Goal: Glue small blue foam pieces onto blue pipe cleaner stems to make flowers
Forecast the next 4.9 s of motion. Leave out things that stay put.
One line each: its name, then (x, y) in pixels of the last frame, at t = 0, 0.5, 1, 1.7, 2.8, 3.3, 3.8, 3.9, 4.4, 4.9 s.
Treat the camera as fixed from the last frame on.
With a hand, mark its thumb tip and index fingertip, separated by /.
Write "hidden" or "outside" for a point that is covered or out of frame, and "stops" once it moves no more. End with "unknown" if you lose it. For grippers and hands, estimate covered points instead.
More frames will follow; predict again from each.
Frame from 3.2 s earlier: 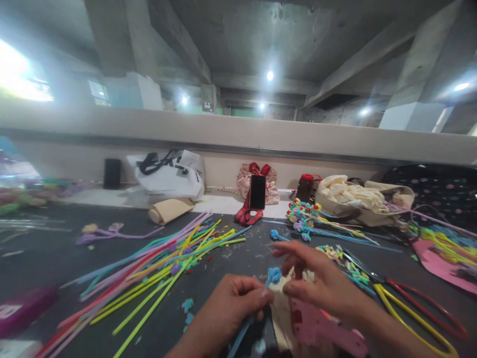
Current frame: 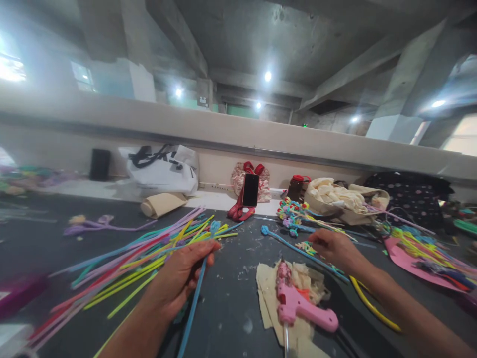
blue pipe cleaner flower stem: (199, 286) (185, 285) (162, 303) (180, 309) (200, 309) (204, 304) (223, 299) (226, 300) (231, 302) (232, 306)
bunch of small blue foam pieces: (180, 316) (180, 311) (180, 306) (241, 276) stops
small blue foam piece: hidden hidden hidden hidden hidden (241, 259) (244, 265) (242, 267) (245, 274) (248, 282)
left hand: (214, 246)/(217, 248) (209, 241)/(210, 244) (194, 235)/(196, 241) (213, 242)/(217, 249) (232, 257)/(232, 268) (234, 256)/(232, 270) (240, 257)/(238, 272) (242, 259)/(239, 272) (247, 268)/(242, 282) (248, 279)/(242, 291)
right hand: (315, 244)/(310, 247) (315, 238)/(312, 244) (194, 309)/(186, 297) (247, 258)/(239, 262) (238, 266)/(236, 269) (245, 263)/(237, 262) (249, 267)/(243, 270) (250, 269)/(243, 271) (253, 278)/(249, 280) (254, 284)/(255, 287)

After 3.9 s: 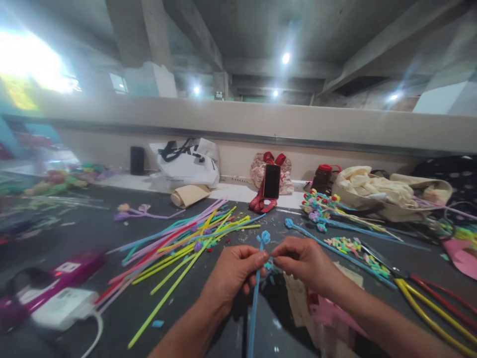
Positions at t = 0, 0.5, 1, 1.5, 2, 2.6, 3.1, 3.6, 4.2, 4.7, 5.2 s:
blue pipe cleaner flower stem: (256, 292) (261, 295) (262, 300) (271, 312) (270, 308) (268, 308) (263, 291) (270, 297) (264, 295) (287, 304) (291, 304)
pink hot glue gun: (332, 314) (332, 314) (332, 314) (332, 314) (332, 314) (332, 314) (332, 314) (332, 314) (332, 314) (331, 303) (359, 263)
small blue foam piece: (270, 261) (273, 267) (278, 276) (284, 289) (291, 303) (284, 282) (280, 267) (281, 268) (282, 270) (306, 273) hidden
left hand: (270, 252)/(267, 266) (276, 262)/(270, 276) (277, 273)/(271, 285) (288, 304)/(280, 312) (287, 299)/(280, 307) (286, 297)/(277, 306) (278, 261)/(270, 277) (286, 269)/(278, 282) (280, 266)/(272, 283) (306, 271)/(300, 283) (309, 278)/(305, 291)
right hand: (278, 263)/(271, 265) (281, 272)/(277, 275) (285, 280)/(285, 282) (296, 312)/(275, 274) (289, 291)/(279, 274) (289, 292)/(277, 272) (282, 276)/(281, 272) (286, 275)/(286, 278) (312, 255)/(311, 260) (357, 326)/(350, 314) (373, 276)/(352, 263)

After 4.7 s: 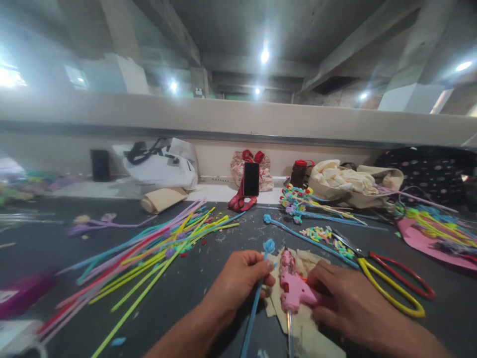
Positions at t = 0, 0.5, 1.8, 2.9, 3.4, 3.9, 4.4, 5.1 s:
blue pipe cleaner flower stem: (256, 298) (263, 298) (256, 273) (258, 271) (259, 273) (259, 271) (239, 281) (256, 287)
pink hot glue gun: (298, 290) (321, 250) hidden hidden hidden hidden (298, 293) (297, 295)
small blue foam piece: (275, 266) hidden (262, 257) (264, 258) (265, 259) (264, 259) (262, 249) (281, 266)
left hand: (275, 264)/(270, 276) (280, 269)/(277, 283) (260, 267)/(266, 275) (260, 269)/(267, 279) (261, 270)/(268, 280) (261, 268)/(267, 277) (259, 247)/(254, 258) (280, 260)/(273, 277)
right hand: (322, 307)/(316, 297) (333, 261)/(318, 250) unknown

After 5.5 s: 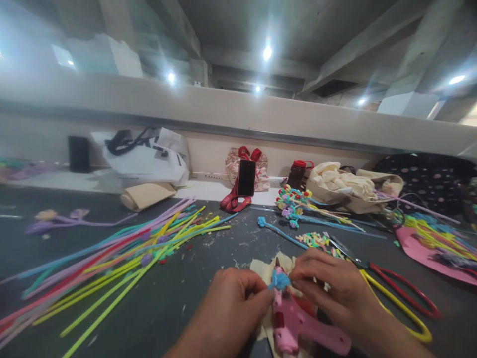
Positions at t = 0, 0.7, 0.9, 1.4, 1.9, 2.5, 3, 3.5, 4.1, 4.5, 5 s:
blue pipe cleaner flower stem: (268, 298) (268, 302) (268, 301) (268, 302) (267, 296) (279, 299) (275, 290) (251, 286) (268, 302) (268, 309) (248, 290)
left hand: (265, 294)/(266, 321) (264, 302)/(269, 325) (265, 301)/(270, 324) (267, 300)/(269, 323) (264, 291)/(264, 317) (276, 308)/(281, 322) (277, 292)/(276, 313) (262, 265)/(266, 271) (284, 283)/(283, 303) (280, 282)/(279, 306) (258, 263)/(261, 271)
right hand: (297, 281)/(294, 289) (290, 287)/(288, 297) (290, 284)/(289, 297) (289, 286)/(290, 299) (294, 284)/(287, 293) (293, 315)/(280, 293) (293, 310)/(278, 261) (288, 289)/(277, 268) (280, 287)/(281, 292) (281, 299)/(290, 307) (290, 283)/(294, 297)

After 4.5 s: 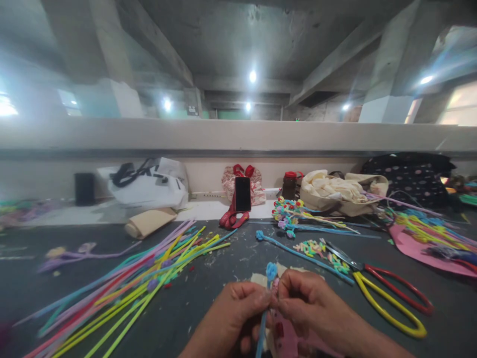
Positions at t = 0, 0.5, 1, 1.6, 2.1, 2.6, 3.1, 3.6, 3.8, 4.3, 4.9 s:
blue pipe cleaner flower stem: (264, 316) (245, 301) (232, 299) (230, 306) (166, 340) (171, 353) (183, 345) (223, 311) (231, 313) (235, 313) (234, 318)
left hand: (272, 290)/(274, 314) (253, 275)/(257, 282) (240, 263)/(246, 268) (241, 265)/(244, 272) (197, 259)/(202, 266) (209, 272)/(217, 279) (215, 273)/(223, 282) (239, 262)/(247, 269) (249, 273)/(254, 282) (253, 277)/(253, 299) (261, 286)/(257, 305)
right hand: (274, 305)/(284, 313) (282, 290)/(287, 303) (320, 230)/(322, 251) (277, 305)/(283, 319) (263, 316)/(259, 327) (236, 317)/(230, 325) (252, 305)/(238, 314) (265, 292)/(261, 297) (264, 289)/(265, 292) (257, 286)/(259, 290) (260, 289)/(262, 300)

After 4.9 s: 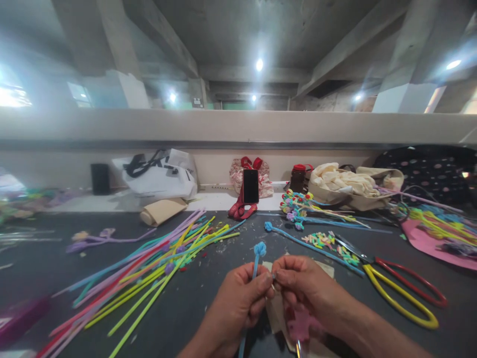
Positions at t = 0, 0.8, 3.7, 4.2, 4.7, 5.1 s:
blue pipe cleaner flower stem: (250, 299) (261, 277) (260, 282) (253, 278) (253, 276) (258, 280)
pink hot glue gun: (301, 320) (301, 308) hidden hidden (296, 304) (291, 319)
left hand: (275, 272)/(271, 290) (277, 270)/(272, 280) (265, 280)/(269, 293) (262, 275)/(263, 291) (269, 275)/(267, 282) (283, 278)/(282, 300)
right hand: (274, 274)/(275, 285) (324, 327)/(317, 315) unknown

